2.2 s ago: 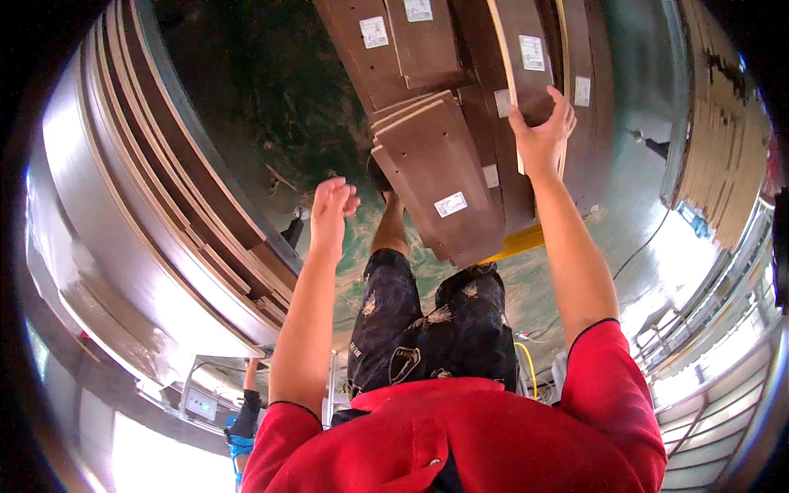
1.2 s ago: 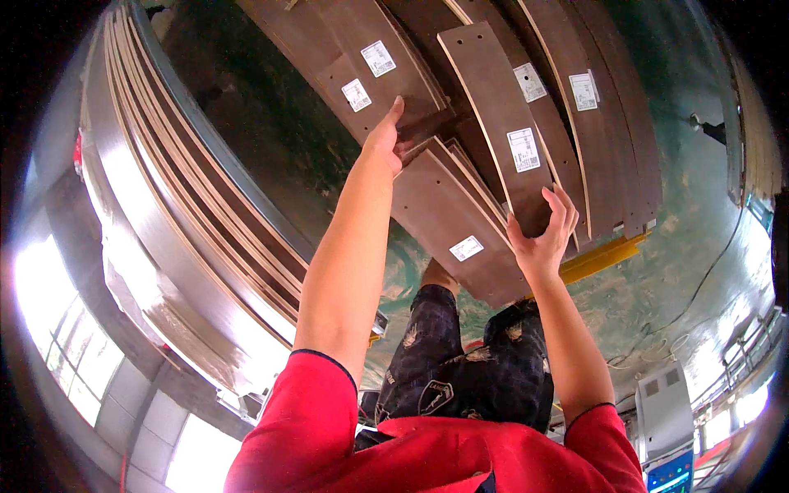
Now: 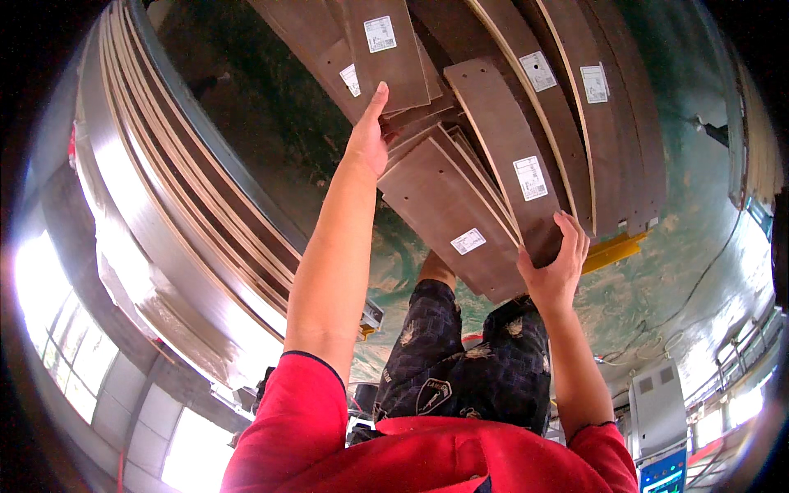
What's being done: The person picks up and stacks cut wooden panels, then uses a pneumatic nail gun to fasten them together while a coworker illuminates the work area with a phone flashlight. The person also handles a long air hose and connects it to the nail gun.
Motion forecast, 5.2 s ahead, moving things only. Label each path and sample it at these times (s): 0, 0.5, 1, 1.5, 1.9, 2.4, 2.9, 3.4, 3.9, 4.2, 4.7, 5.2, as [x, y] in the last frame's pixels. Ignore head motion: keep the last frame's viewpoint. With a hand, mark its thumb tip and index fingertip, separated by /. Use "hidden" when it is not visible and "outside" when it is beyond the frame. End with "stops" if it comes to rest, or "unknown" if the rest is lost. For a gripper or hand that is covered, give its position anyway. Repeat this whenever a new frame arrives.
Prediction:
narrow brown wooden panel with white label: [517, 155] [530, 151] [492, 105] [356, 7] [368, 14] [363, 25] [363, 37] stops
left hand: [382, 86]/[392, 91] [395, 87]/[405, 96] [407, 90]/[380, 101] [393, 94]/[383, 99] [371, 65]/[372, 66] [382, 45]/[372, 50] [360, 119]/[346, 106] [407, 326]/[408, 321] [426, 358]/[428, 354] [424, 373]/[422, 364] [404, 467]/[398, 453] [442, 464]/[444, 452]
right hand: [530, 249]/[559, 215] [542, 248]/[571, 214] [520, 209]/[552, 170] [400, 73]/[420, 31] [401, 43]/[442, 8] [398, 45]/[415, 7] [471, 126]/[483, 84] [577, 330]/[577, 323] unknown

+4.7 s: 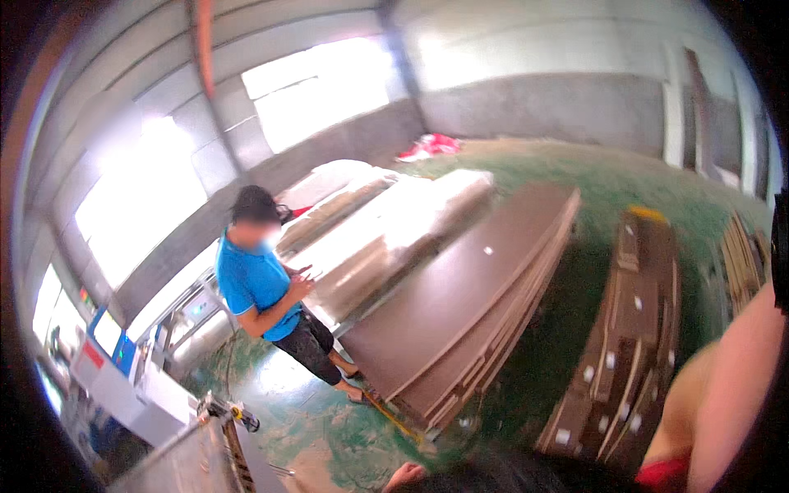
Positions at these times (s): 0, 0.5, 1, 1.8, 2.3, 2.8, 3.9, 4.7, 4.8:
large brown wooden panel: [456, 283] [456, 283] [456, 283] [456, 283] [456, 283] [370, 296] [383, 290] [365, 304] [365, 304]
left hand: [418, 467]/[419, 461] outside outside [343, 468]/[349, 472] [340, 426]/[344, 433] [347, 404]/[355, 412] [367, 418]/[376, 427] [362, 441]/[362, 447] [357, 442]/[358, 448]
right hand: [612, 330]/[622, 276] [669, 355]/[683, 312] [605, 440]/[621, 412] [490, 472]/[497, 467] [433, 430]/[441, 424] [417, 417]/[417, 405] [444, 446]/[452, 442] [472, 433]/[474, 432] [474, 432]/[476, 431]

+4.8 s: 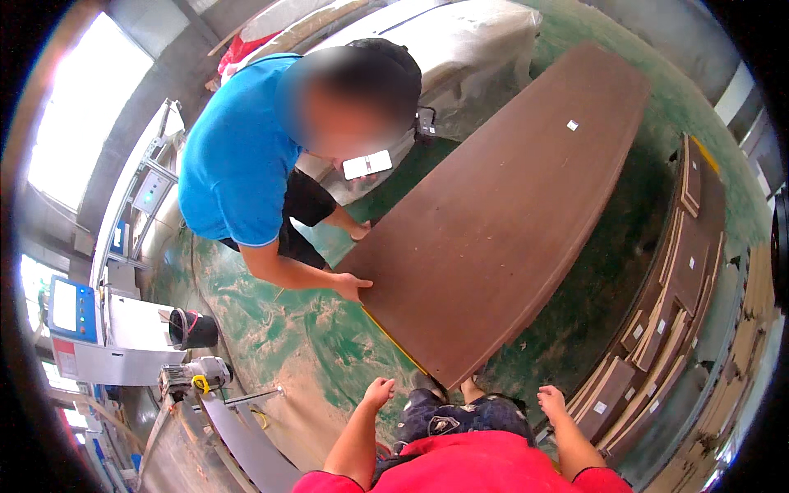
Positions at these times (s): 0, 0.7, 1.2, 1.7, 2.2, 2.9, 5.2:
left hand: [392, 379]/[391, 384] [363, 414]/[364, 416] [376, 399]/[375, 400] [400, 289]/[388, 287] [402, 268]/[385, 277] [408, 278]/[399, 288] [468, 292]/[479, 281]
right hand: [538, 395]/[539, 390] [530, 415]/[530, 409] [531, 413]/[529, 412] [531, 257]/[536, 248] [512, 193]/[520, 183] [517, 202]/[524, 189] [516, 202]/[524, 190]

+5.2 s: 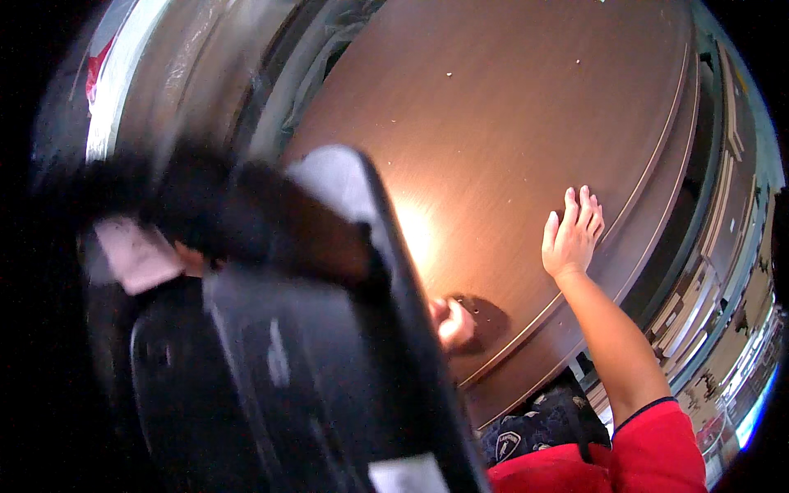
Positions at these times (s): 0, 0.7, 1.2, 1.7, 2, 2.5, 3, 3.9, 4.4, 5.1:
large brown wooden panel: [493, 136] [472, 207] [477, 215] [482, 238] [458, 231] [347, 187] [415, 264] stops
left hand: [477, 381]/[493, 372] [471, 335]/[497, 347] [467, 329]/[495, 341] [466, 338]/[490, 350] [436, 332]/[463, 348] [327, 330]/[332, 331] [430, 362]/[409, 358] [426, 365]/[403, 360] [430, 360]/[405, 354] [437, 360]/[414, 357]
right hand: [555, 216]/[572, 189] [570, 247]/[587, 221] [545, 348]/[560, 325] [544, 343]/[558, 323] [543, 336]/[557, 321] [531, 341]/[548, 326] [534, 337]/[550, 324] [572, 338]/[610, 321] [530, 318]/[555, 289] [549, 317]/[567, 295]

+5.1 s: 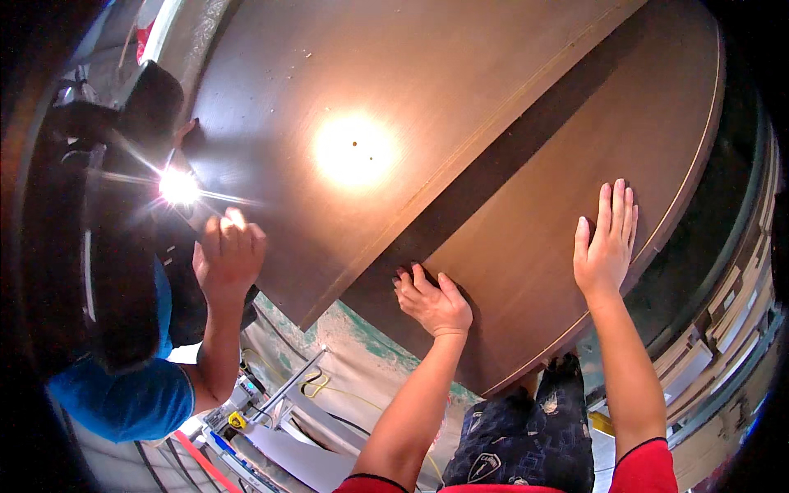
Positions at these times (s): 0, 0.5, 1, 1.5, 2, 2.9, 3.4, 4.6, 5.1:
large brown wooden panel: [388, 92] [388, 92] [388, 92] [393, 78] [394, 80] [405, 84] outside stops
left hand: [441, 277]/[413, 267] [444, 278]/[414, 268] [441, 282]/[411, 270] [445, 286]/[414, 273] [450, 288]/[419, 274] [447, 280]/[416, 266] [403, 270]/[376, 262] [569, 478]/[571, 465] outside/[598, 485]
right hand: [588, 220]/[609, 186] [589, 220]/[609, 186] [534, 201]/[499, 187] [452, 148]/[405, 147] [466, 146]/[405, 148] [454, 152]/[409, 152] [476, 355]/[451, 356] outside outside

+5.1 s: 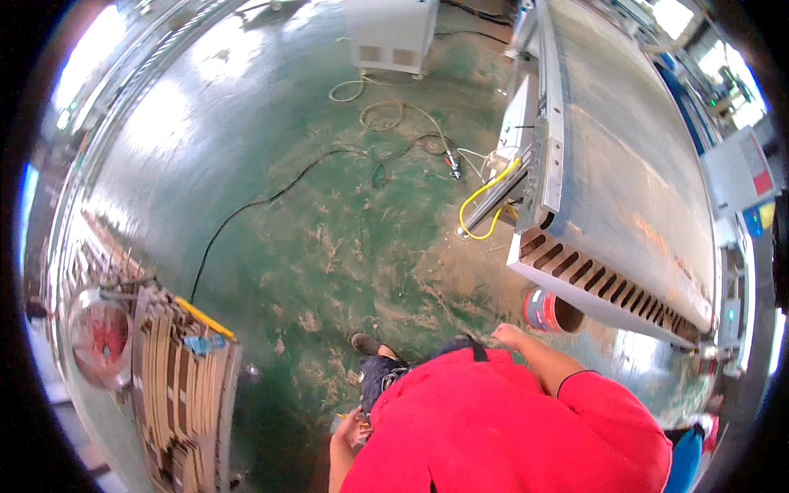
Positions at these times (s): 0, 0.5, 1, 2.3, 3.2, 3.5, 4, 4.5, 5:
metal air gun with long hose: [452, 163] [452, 163] [452, 163] [387, 268] outside outside outside outside [579, 489]
left hand: [358, 409]/[365, 410] [311, 294]/[310, 300] [403, 170]/[402, 165] [382, 227]/[389, 225] [490, 402]/[477, 394] [528, 439]/[518, 432] [558, 423]/[539, 424] [523, 431]/[501, 434] [522, 461]/[501, 465]
right hand: [490, 338]/[496, 340] [449, 300]/[452, 305] [421, 257]/[435, 266] [384, 204]/[398, 224] outside outside outside outside [590, 488]/[583, 486]

